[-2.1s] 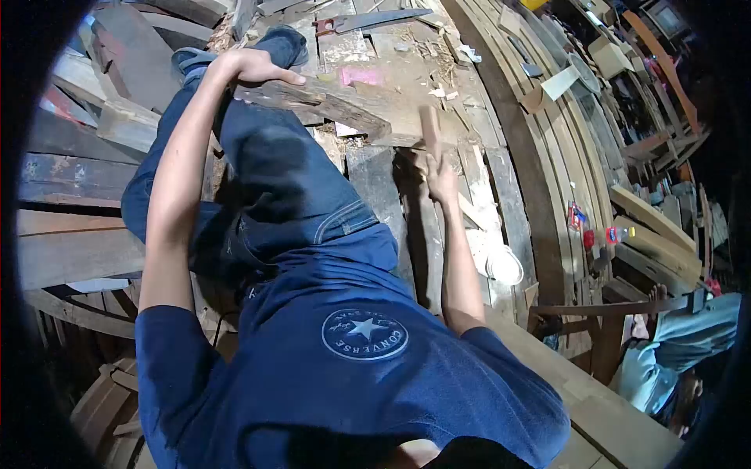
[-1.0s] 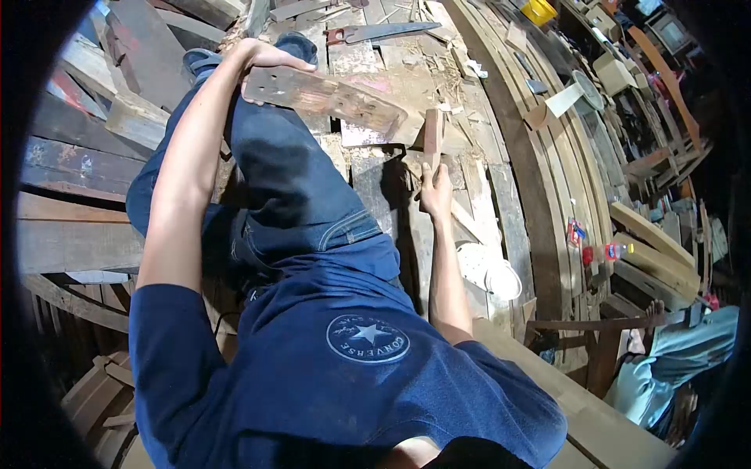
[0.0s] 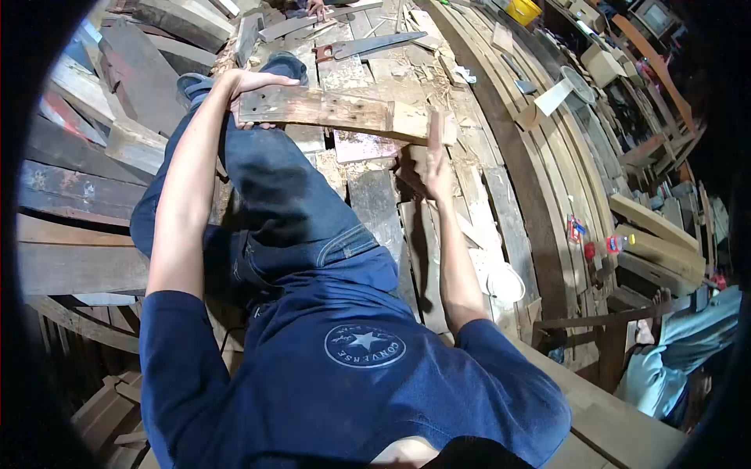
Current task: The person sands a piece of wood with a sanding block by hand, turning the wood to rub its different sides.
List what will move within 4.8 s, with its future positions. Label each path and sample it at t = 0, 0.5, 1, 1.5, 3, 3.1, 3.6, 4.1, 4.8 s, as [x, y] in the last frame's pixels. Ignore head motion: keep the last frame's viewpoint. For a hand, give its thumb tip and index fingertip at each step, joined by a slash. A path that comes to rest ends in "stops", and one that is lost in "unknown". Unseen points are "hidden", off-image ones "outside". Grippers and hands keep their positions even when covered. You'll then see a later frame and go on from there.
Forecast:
joined wooden piece: [347, 113] [351, 113] [351, 115] [349, 117] [352, 139] [351, 141] [348, 152] [347, 153] [334, 153]
sanding block: [435, 141] [448, 149] [430, 136] [412, 133] [446, 171] [443, 171] [461, 177] [426, 163] [384, 162]
left hand: [299, 82]/[276, 116] [303, 82]/[278, 119] [298, 86]/[279, 115] [304, 87]/[280, 114] [302, 122]/[264, 110] [300, 131]/[262, 115] [290, 164]/[265, 125] stops
right hand: [429, 156]/[437, 158] [438, 159]/[442, 169] [420, 153]/[429, 155] [411, 158]/[422, 156] [438, 183]/[446, 184] [436, 186]/[446, 184] [452, 194]/[459, 190] [423, 186]/[443, 165] [406, 202]/[400, 160]

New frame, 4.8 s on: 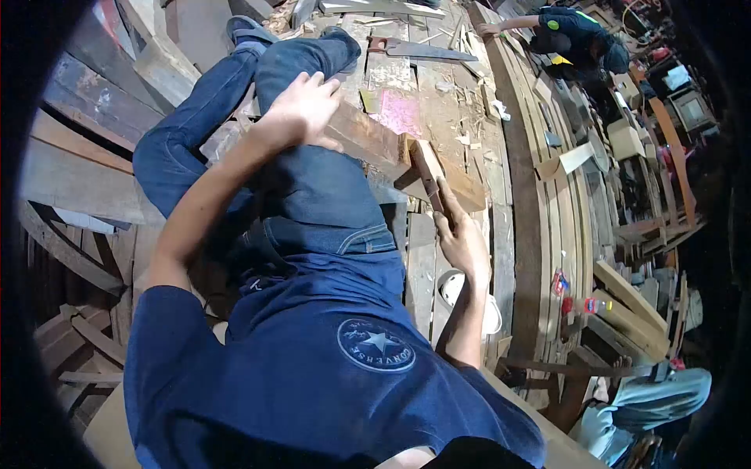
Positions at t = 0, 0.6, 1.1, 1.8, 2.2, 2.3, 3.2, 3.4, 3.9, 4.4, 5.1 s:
joined wooden piece: [385, 149] [384, 150] [390, 140] [402, 139] [406, 141] [405, 141] [405, 144] [405, 145] [405, 146] [399, 143] [425, 146]
sanding block: [431, 174] [416, 173] [435, 163] [448, 168] [463, 185] [448, 176] [463, 193] [457, 184] [466, 186] [453, 189] [478, 200]
left hand: [335, 146]/[338, 90] [334, 147]/[336, 90] [356, 128]/[319, 92] [368, 108]/[325, 93] [370, 108]/[327, 86] [367, 108]/[326, 86] [368, 109]/[325, 87] [367, 106]/[322, 86] [364, 107]/[327, 79] [354, 105]/[302, 79] [385, 106]/[342, 74]
right hand: [439, 217]/[446, 177] [425, 228]/[433, 183] [430, 206]/[471, 179] [436, 190]/[457, 174] [453, 198]/[472, 186] [441, 200]/[459, 183] [453, 208]/[457, 208] [449, 203]/[455, 205] [457, 199]/[457, 201] [446, 205]/[449, 209] [471, 213]/[474, 213]

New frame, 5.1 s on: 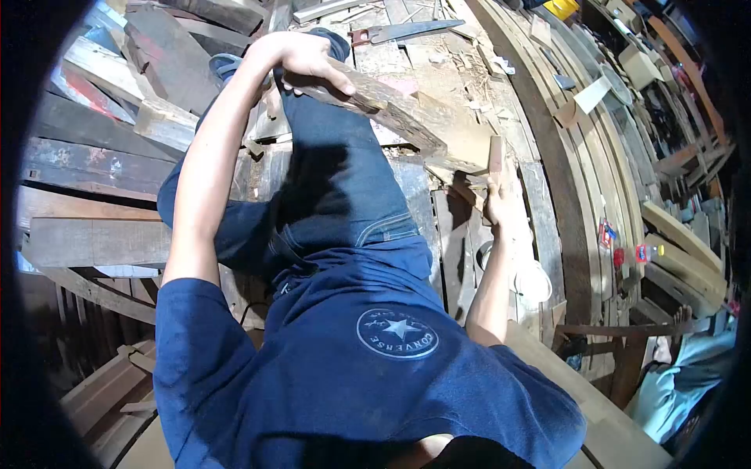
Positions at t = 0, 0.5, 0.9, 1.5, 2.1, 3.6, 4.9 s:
joined wooden piece: [405, 121] [413, 123] [416, 128] [407, 134] [404, 134] [403, 138] [398, 143]
sanding block: [495, 162] [485, 161] [461, 142] [457, 142] [450, 136] [459, 147] [429, 133]
left hand: [349, 95]/[303, 80] [357, 72]/[322, 64] [361, 66]/[335, 68] [337, 76]/[324, 81] [333, 80]/[323, 85] [330, 73]/[320, 85] [325, 94]/[313, 110]
right hand: [490, 177]/[496, 177] [478, 179]/[487, 182] [458, 172]/[478, 146] [451, 166]/[466, 142] [448, 159]/[457, 136] [461, 174]/[473, 170] [433, 165]/[451, 166]

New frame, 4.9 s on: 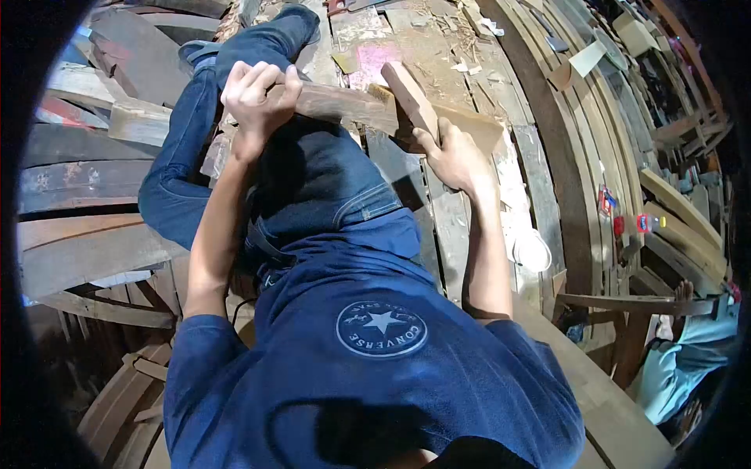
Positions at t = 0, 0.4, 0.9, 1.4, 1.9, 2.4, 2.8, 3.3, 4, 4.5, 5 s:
joined wooden piece: [375, 113] [377, 113] [382, 112] [379, 112] [372, 109] [378, 109] [374, 107] [375, 102] [371, 94] stops
sanding block: [412, 98] [437, 108] [434, 104] [460, 112] [486, 125] [469, 118] [439, 107] [431, 107] [397, 92] [398, 83] [390, 77]
left hand: [289, 66]/[276, 86] [290, 72]/[281, 88] [295, 72]/[284, 88] [289, 75]/[279, 88] [287, 76]/[279, 90] [297, 59]/[280, 78] [293, 58]/[279, 75] [300, 42]/[284, 54] [297, 38]/[282, 46] [295, 41]/[282, 42] [295, 38]/[282, 49]
right hand: [418, 133]/[439, 133] [446, 135]/[460, 145] [448, 131]/[454, 121] [465, 130]/[475, 140] [491, 145]/[497, 155] [481, 148]/[489, 145] [457, 143]/[469, 135] [430, 140]/[450, 132] [393, 125]/[414, 128] [393, 111]/[409, 124] [390, 106]/[410, 112]

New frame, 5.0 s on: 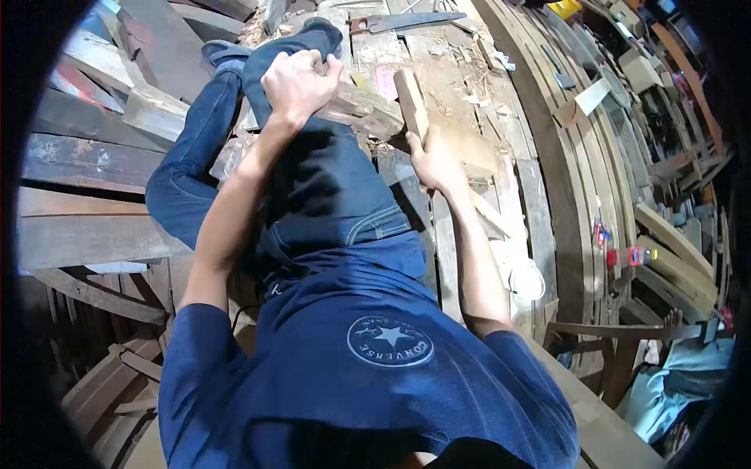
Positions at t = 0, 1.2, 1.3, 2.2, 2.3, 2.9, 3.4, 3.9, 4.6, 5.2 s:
sanding block: [412, 106] [427, 137] [427, 137] [429, 128] [428, 130] [425, 122] [427, 117] [429, 121] [425, 115] [434, 141]
right hand: [410, 133]/[427, 140] [424, 172]/[441, 177] [422, 172]/[440, 176] [424, 163]/[444, 164] [422, 166]/[443, 168] [422, 153]/[439, 159] [422, 146]/[437, 154] [426, 148]/[438, 161] [423, 139]/[438, 155] [435, 171]/[454, 179]

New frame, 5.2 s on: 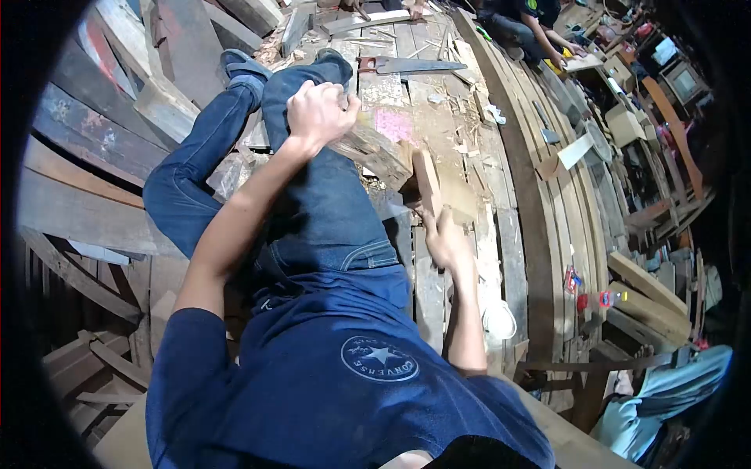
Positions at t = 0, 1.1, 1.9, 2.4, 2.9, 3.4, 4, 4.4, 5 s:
sanding block: [428, 185] [418, 186] [419, 163] [421, 176] stops
left hand: [353, 94]/[336, 101] [352, 96]/[335, 101] [354, 97]/[334, 103] [362, 92]/[348, 85] [414, 426]/[449, 413] [436, 374]/[440, 360] [429, 365]/[432, 358] [427, 373]/[428, 365] [423, 386]/[429, 379]
right hand: [427, 212]/[442, 221] [416, 220]/[433, 226] [414, 191]/[429, 199] [416, 206]/[431, 215] stops

